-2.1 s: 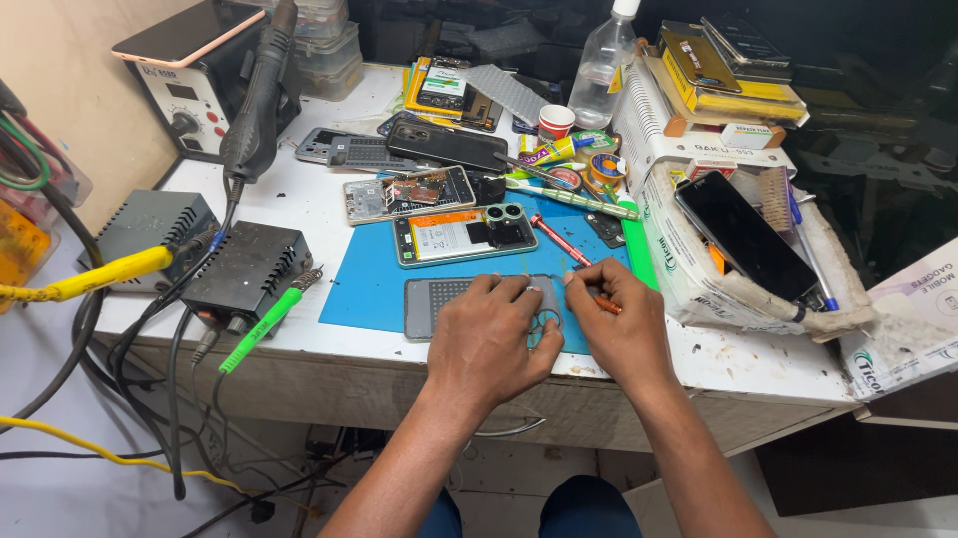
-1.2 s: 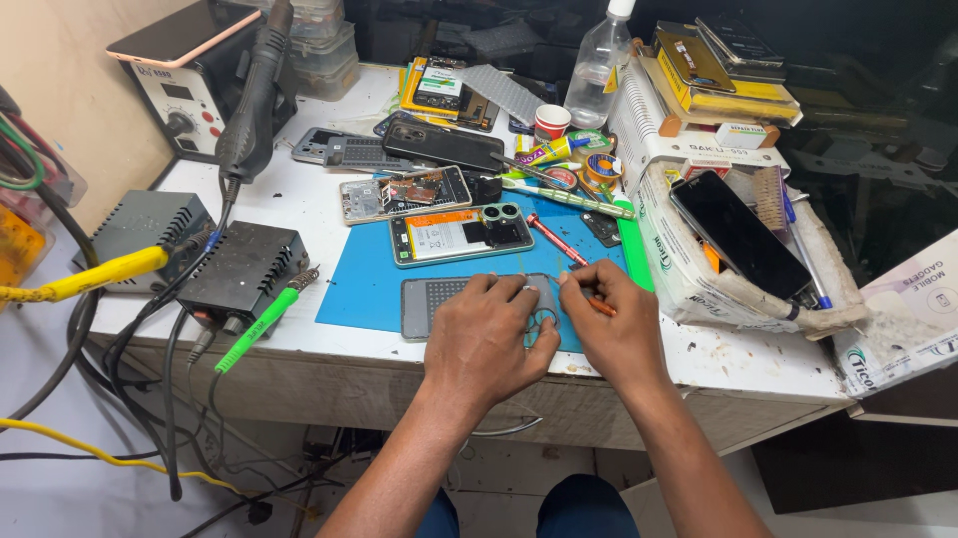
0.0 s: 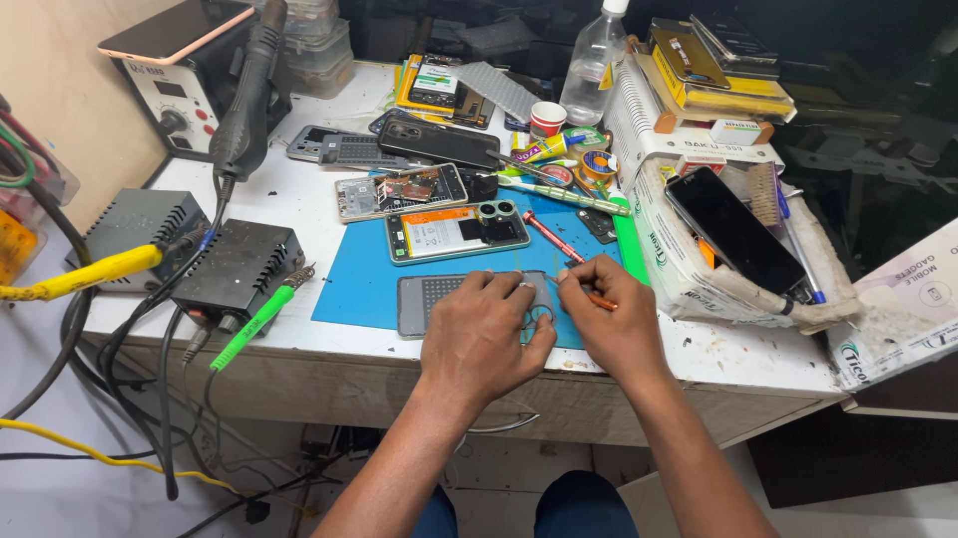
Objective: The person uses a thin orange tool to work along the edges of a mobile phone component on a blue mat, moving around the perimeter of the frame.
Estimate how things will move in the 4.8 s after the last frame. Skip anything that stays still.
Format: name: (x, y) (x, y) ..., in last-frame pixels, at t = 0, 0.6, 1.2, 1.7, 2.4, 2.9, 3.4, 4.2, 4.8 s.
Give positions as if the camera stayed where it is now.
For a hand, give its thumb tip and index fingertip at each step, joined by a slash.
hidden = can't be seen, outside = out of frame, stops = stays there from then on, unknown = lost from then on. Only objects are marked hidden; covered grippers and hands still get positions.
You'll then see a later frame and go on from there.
thin orange-handled blade tool: (590, 294) (595, 288) (624, 308) (647, 324) (525, 232) hidden hidden hidden (597, 199)
gray phone back panel with dotted grid: (474, 305) (475, 305) (478, 303) (480, 306) (517, 348) (510, 335) (511, 337) (479, 271) (481, 273)
open green phone with orange battery: (457, 232) (457, 232) (457, 232) (457, 232) (457, 232) (463, 240) (473, 236) (459, 140) (459, 142)
left hand: (541, 320)/(526, 298) (542, 319)/(526, 300) (546, 327)/(534, 303) (545, 332)/(535, 312) (547, 400)/(577, 371) (514, 398)/(549, 381) (512, 392)/(551, 364) (524, 316)/(499, 316) (512, 305)/(498, 268)
right hand: (563, 277)/(567, 289) (573, 268)/(565, 252) (568, 291)/(568, 273) (623, 305)/(638, 291) (498, 276)/(513, 221) (503, 272)/(508, 213) (516, 272)/(516, 203) (471, 180)/(506, 126) (576, 168)/(539, 171)

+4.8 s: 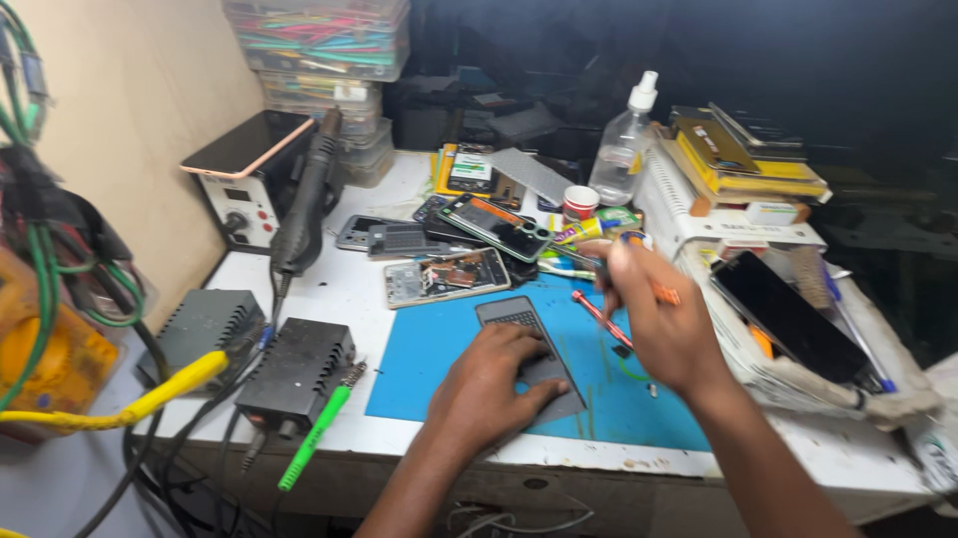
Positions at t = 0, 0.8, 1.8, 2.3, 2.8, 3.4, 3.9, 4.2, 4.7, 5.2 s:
thin orange-handled blade tool: (647, 287) (656, 422) (648, 417) (658, 415) (646, 417) (648, 419) (652, 422) (650, 421) (644, 423) (642, 419)
right hand: (624, 258)/(585, 258) (623, 407)/(625, 407) (617, 403)/(621, 406) (621, 404)/(621, 389) (616, 409)/(617, 402) (618, 407)/(619, 405) (621, 407)/(625, 403) (618, 408)/(621, 406) stops

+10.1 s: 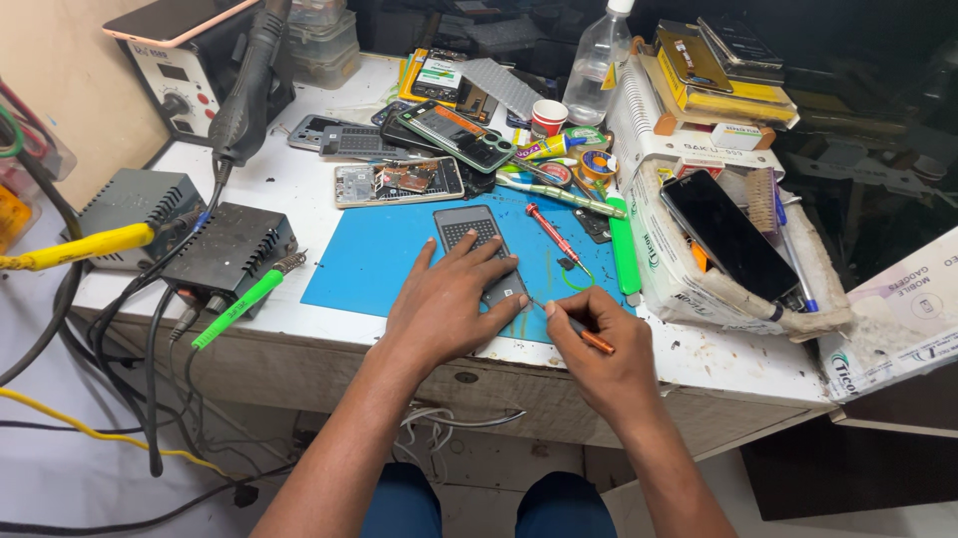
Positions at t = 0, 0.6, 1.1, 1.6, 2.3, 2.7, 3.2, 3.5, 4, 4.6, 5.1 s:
thin orange-handled blade tool: (579, 330) (585, 309) (585, 321) (586, 321) (586, 319) (584, 319) (579, 317) (580, 320) (588, 320) (583, 319) (578, 308)
right hand: (547, 310)/(554, 319) (552, 302)/(557, 297) (557, 315)/(561, 319) (557, 313)/(559, 316) (556, 309)/(561, 314) (554, 304)/(559, 312) (551, 308)/(558, 319) (549, 307)/(557, 319) (554, 304)/(559, 313) (553, 305)/(563, 316) (546, 300)/(540, 283)

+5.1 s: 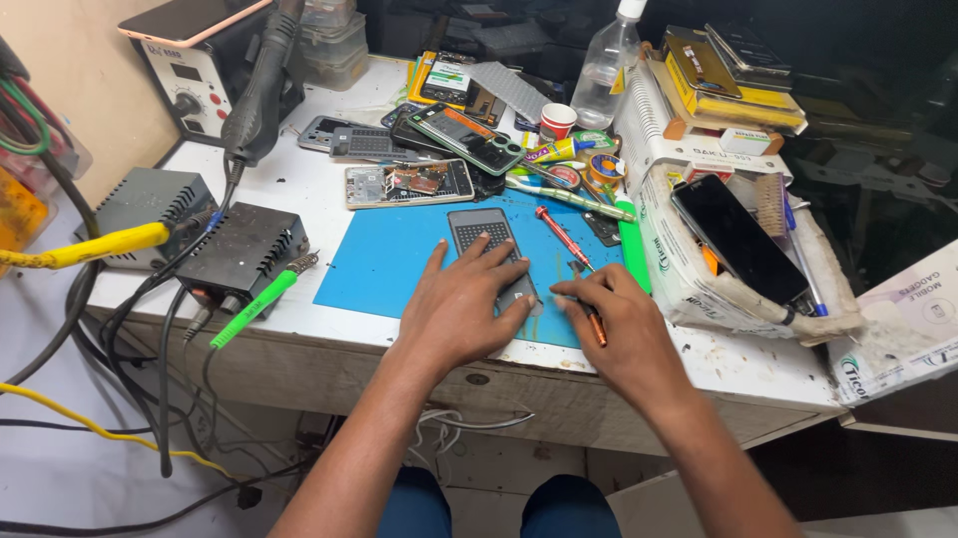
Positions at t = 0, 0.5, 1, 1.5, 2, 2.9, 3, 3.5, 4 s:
thin orange-handled blade tool: (590, 311) (612, 295) (637, 278) (599, 318) (594, 317) (590, 317) (588, 315) (593, 309) (591, 318)
right hand: (558, 302)/(552, 285) (559, 315)/(564, 301) (605, 267)/(595, 231) (570, 309)/(572, 311) (567, 310)/(571, 315) (563, 306)/(566, 312) (558, 306)/(564, 312) (563, 300)/(569, 305) (563, 305)/(568, 313)

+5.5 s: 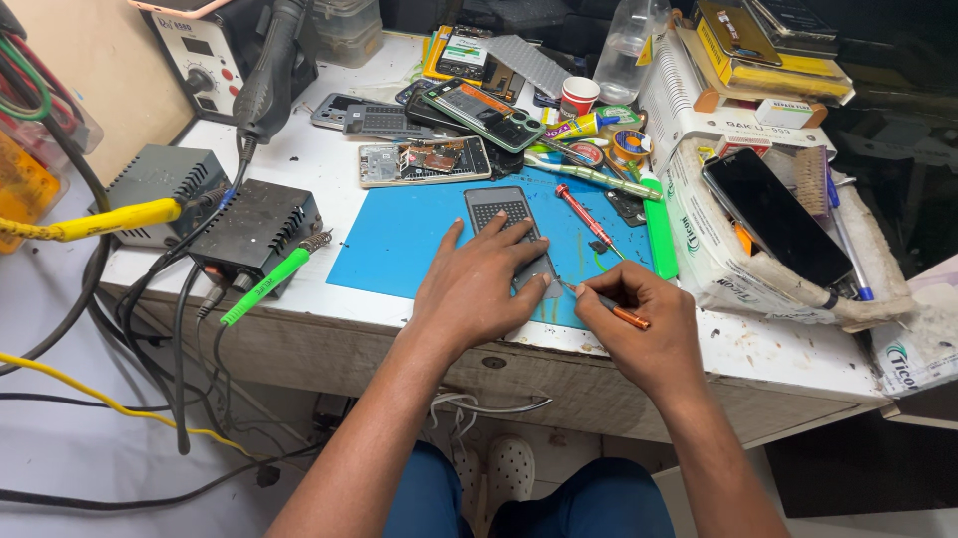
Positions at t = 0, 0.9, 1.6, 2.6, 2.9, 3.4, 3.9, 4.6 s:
thin orange-handled blade tool: (609, 305) (606, 303) (619, 303) (638, 309) (568, 472) hidden hidden (618, 273)
gray phone back panel with dotted grid: (510, 242) (509, 244) (512, 243) (512, 245) (514, 246) (533, 367) (529, 301) (500, 239)
left hand: (538, 283)/(540, 244) (538, 283)/(540, 245) (540, 282)/(541, 246) (539, 284)/(542, 245) (540, 283)/(542, 244) (576, 460)/(569, 374) (562, 349)/(561, 292) (531, 278)/(530, 237)
right hand: (583, 293)/(587, 295) (579, 288)/(584, 294) (585, 287)/(592, 295) (613, 282)/(624, 278) (569, 486)/(560, 486) (531, 487)/(526, 488) (524, 487)/(518, 482) (588, 264)/(589, 262)

